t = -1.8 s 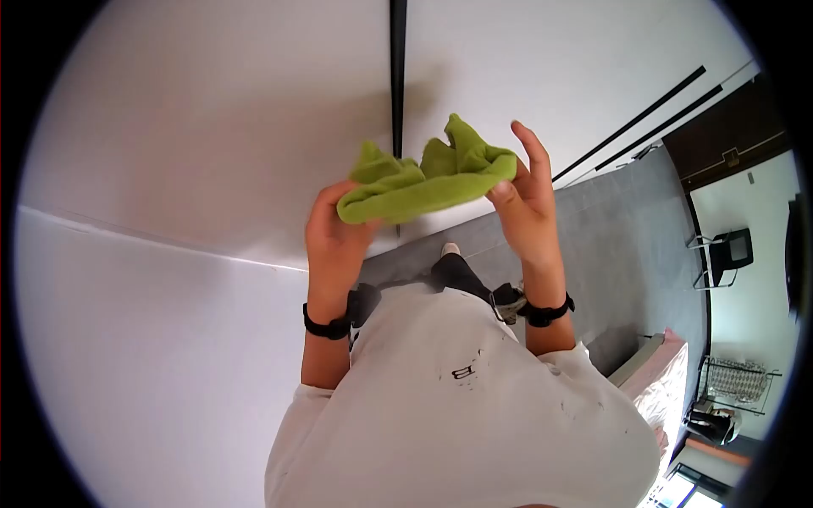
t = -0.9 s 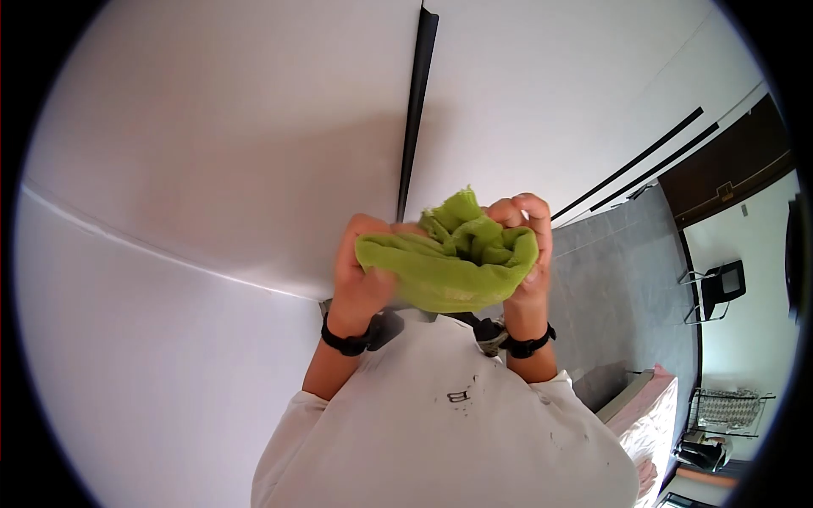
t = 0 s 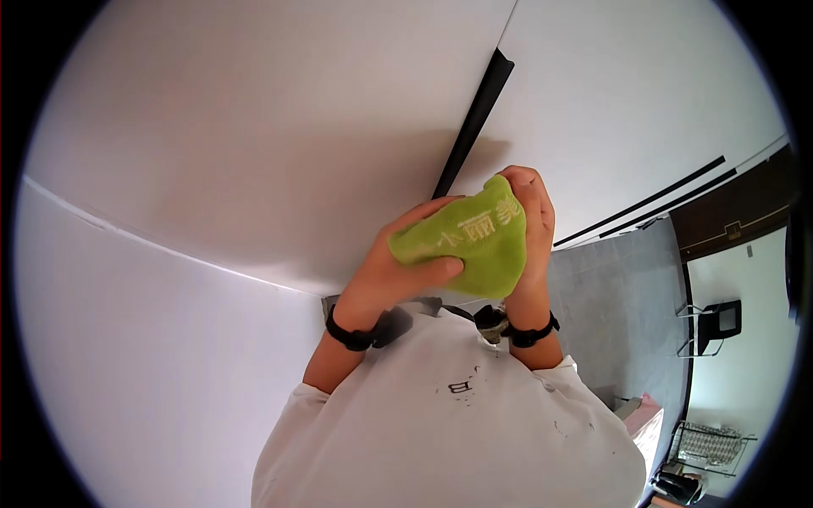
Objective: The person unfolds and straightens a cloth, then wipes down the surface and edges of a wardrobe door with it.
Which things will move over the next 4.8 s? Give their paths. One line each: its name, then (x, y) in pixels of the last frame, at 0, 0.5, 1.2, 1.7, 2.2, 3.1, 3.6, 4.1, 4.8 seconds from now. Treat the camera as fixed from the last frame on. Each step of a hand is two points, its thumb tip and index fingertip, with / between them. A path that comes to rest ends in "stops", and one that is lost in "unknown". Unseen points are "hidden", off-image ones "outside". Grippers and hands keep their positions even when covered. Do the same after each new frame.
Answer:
green cloth with white lettering: (470, 239) (508, 207) (492, 192) (619, 69) (583, 6) (605, 44) (583, 82) (522, 93) (519, 82)
left hand: (463, 270)/(457, 197) (505, 229)/(485, 172) (485, 230)/(464, 183) (610, 37)/(583, 31) outside (537, 69)/(493, 17) (532, 104)/(547, 66) (401, 133)/(440, 95) (436, 101)/(393, 60)
right hand: (519, 177)/(502, 180) (529, 239)/(518, 209) (480, 230)/(502, 174) (644, 83)/(654, 46) (627, 22)/(664, 4) (626, 50)/(658, 36) (605, 98)/(652, 86) (556, 125)/(595, 80) (575, 127)/(603, 86)

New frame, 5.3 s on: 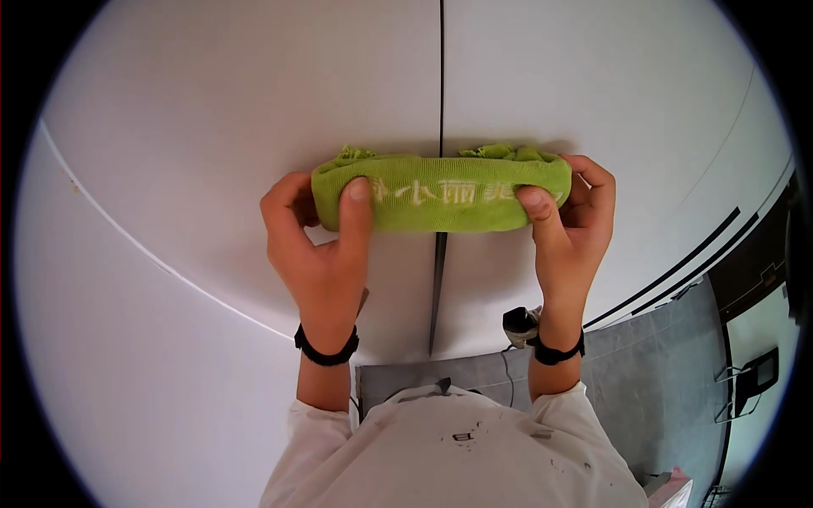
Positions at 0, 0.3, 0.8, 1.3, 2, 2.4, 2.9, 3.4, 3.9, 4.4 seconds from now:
green cloth with white lettering: (440, 192) (479, 183) (477, 180) (462, 195) (398, 141) (416, 154) (420, 154) (453, 147) (424, 157) (448, 155)
left hand: (360, 183)/(314, 174) (393, 177)/(341, 171) (414, 204)/(381, 189) (398, 223)/(384, 197) (323, 196)/(327, 154) (326, 194)/(336, 175) (324, 202)/(333, 177) (330, 213)/(357, 167) (354, 229)/(379, 190) (401, 212)/(383, 187)
right hand: (524, 185)/(564, 153) (554, 185)/(588, 161) (555, 163)/(594, 142) (495, 202)/(559, 132) (509, 145)/(500, 106) (508, 177)/(484, 126) (525, 153)/(521, 142) (560, 180)/(549, 128) (536, 186)/(539, 140) (529, 172)/(576, 110)

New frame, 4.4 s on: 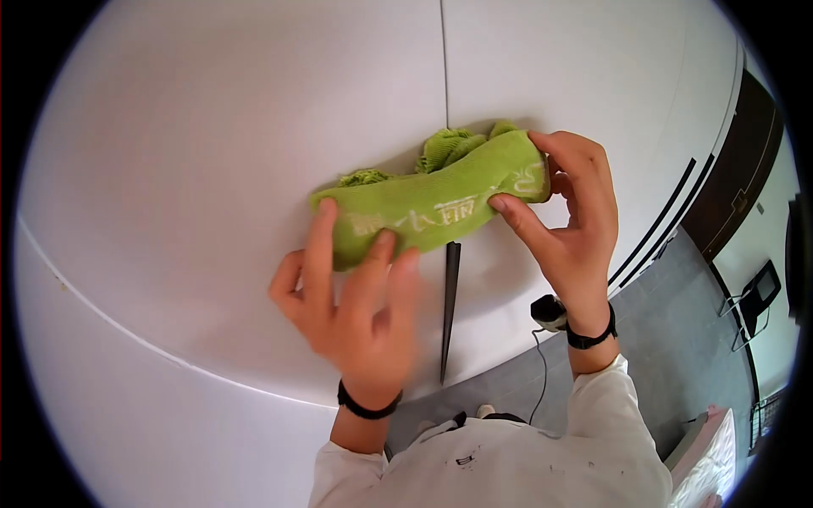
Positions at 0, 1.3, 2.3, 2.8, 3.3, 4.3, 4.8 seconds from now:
green cloth with white lettering: (434, 203) (390, 228) (652, 179) (680, 155) (693, 147) (694, 157) (695, 155)
left hand: (402, 262)/(383, 245) (341, 268)/(314, 258) (637, 185)/(638, 161) (673, 160)/(678, 147) (692, 154)/(694, 144) (684, 165)/(694, 149) (684, 160)/(694, 150)
right hand: (504, 200)/(536, 138) (468, 209)/(439, 161) (665, 183)/(665, 161) (685, 153)/(686, 144) (700, 145)/(698, 135) (699, 158)/(707, 148) (699, 162)/(705, 150)

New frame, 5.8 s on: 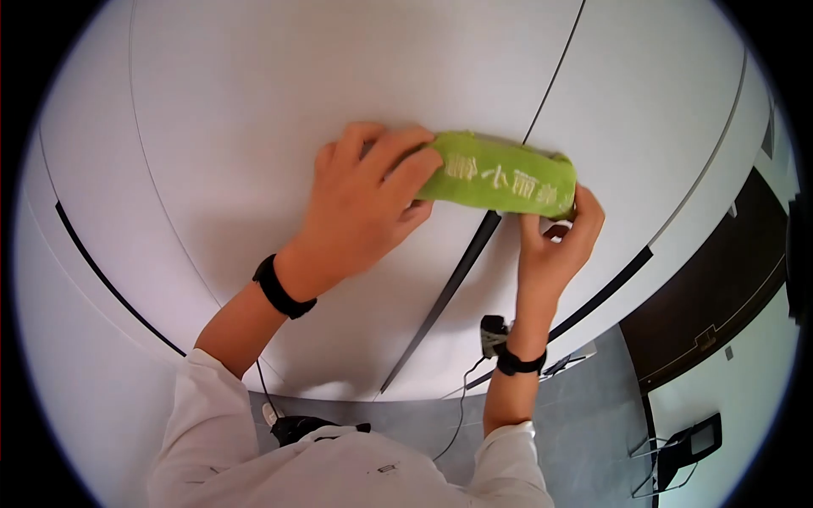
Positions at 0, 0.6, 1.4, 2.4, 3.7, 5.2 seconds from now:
green cloth with white lettering: (495, 174) (440, 172) (158, 180) (92, 210) (181, 251) (106, 217)
left hand: (413, 195)/(433, 160) (351, 214)/(356, 175) (148, 234)/(124, 200) (91, 238)/(75, 215) (160, 267)/(157, 252) (101, 273)/(103, 252)
right hand: (533, 204)/(577, 183) (495, 194)/(529, 154) (198, 164)/(181, 107) (125, 198)/(100, 168) (199, 260)/(208, 215) (123, 178)/(115, 152)

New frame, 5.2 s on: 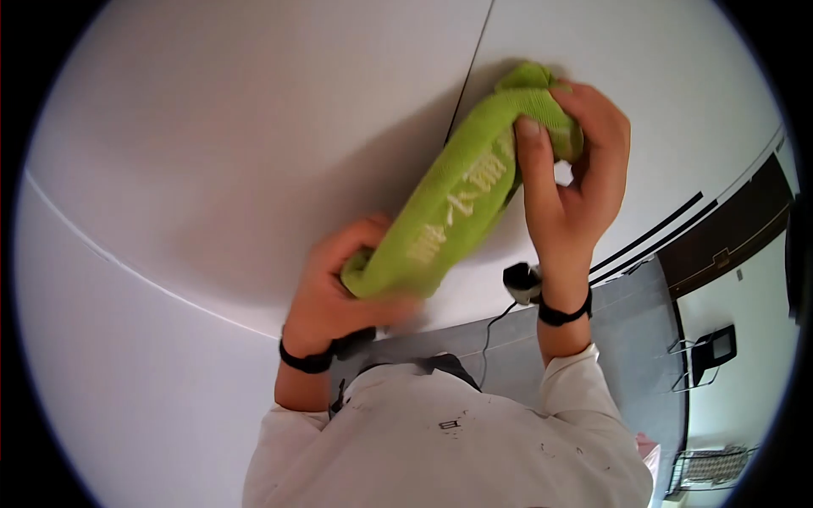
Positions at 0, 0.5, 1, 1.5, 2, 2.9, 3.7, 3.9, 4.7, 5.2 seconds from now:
green cloth with white lettering: (461, 193) (361, 237) (374, 218) (359, 228) (342, 195) (330, 174) (431, 72) (460, 83) outside outside
left hand: (411, 296)/(395, 259) (276, 270)/(255, 263) (274, 226)/(258, 215) (224, 212)/(227, 223) (211, 187)/(186, 189) (144, 193)/(142, 183) (200, 150)/(144, 74) (177, 151)/(166, 86) unknown
right hand: (532, 134)/(563, 95) (471, 206)/(496, 181) (456, 189)/(479, 173) (476, 193)/(490, 211) (493, 136)/(527, 136) (499, 166)/(501, 133) (574, 128)/(617, 61) (588, 118)/(610, 79) (694, 75)/(710, 71) (664, 69)/(672, 46)

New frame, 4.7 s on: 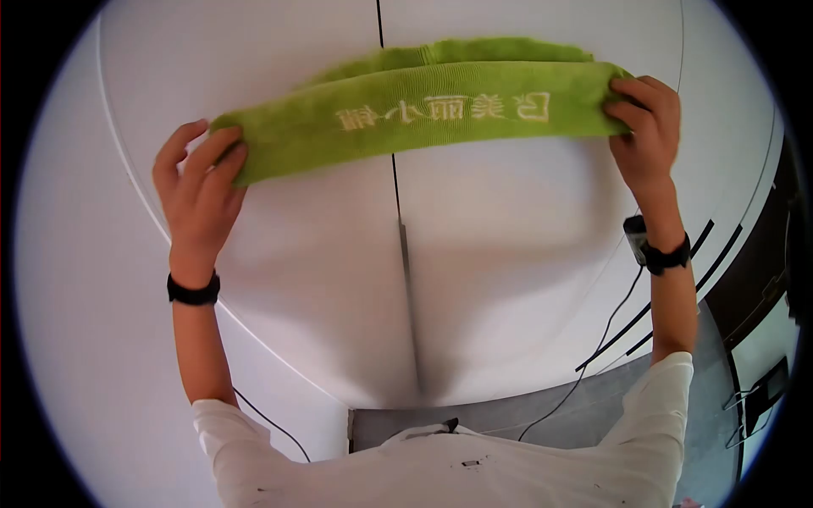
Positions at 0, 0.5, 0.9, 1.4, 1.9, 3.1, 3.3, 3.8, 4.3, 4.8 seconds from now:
green cloth with white lettering: (419, 105) (430, 109) (440, 131) (405, 142) (435, 129) (433, 125) (403, 127) (406, 132) (414, 117) (421, 123)
left hand: (243, 157)/(243, 146) (274, 162)/(279, 137) (287, 154)/(290, 134) (265, 164)/(261, 159) (284, 144)/(283, 134) (369, 168)/(321, 113) (337, 181)/(299, 122) (285, 182)/(286, 142) (265, 167)/(278, 124) (339, 186)/(296, 127)
right hand: (609, 109)/(606, 100) (584, 118)/(578, 98) (583, 120)/(580, 104) (580, 109)/(575, 94) (605, 112)/(594, 99) (540, 115)/(591, 80) (529, 120)/(582, 76) (568, 133)/(570, 79) (590, 127)/(571, 80) (551, 122)/(591, 83)

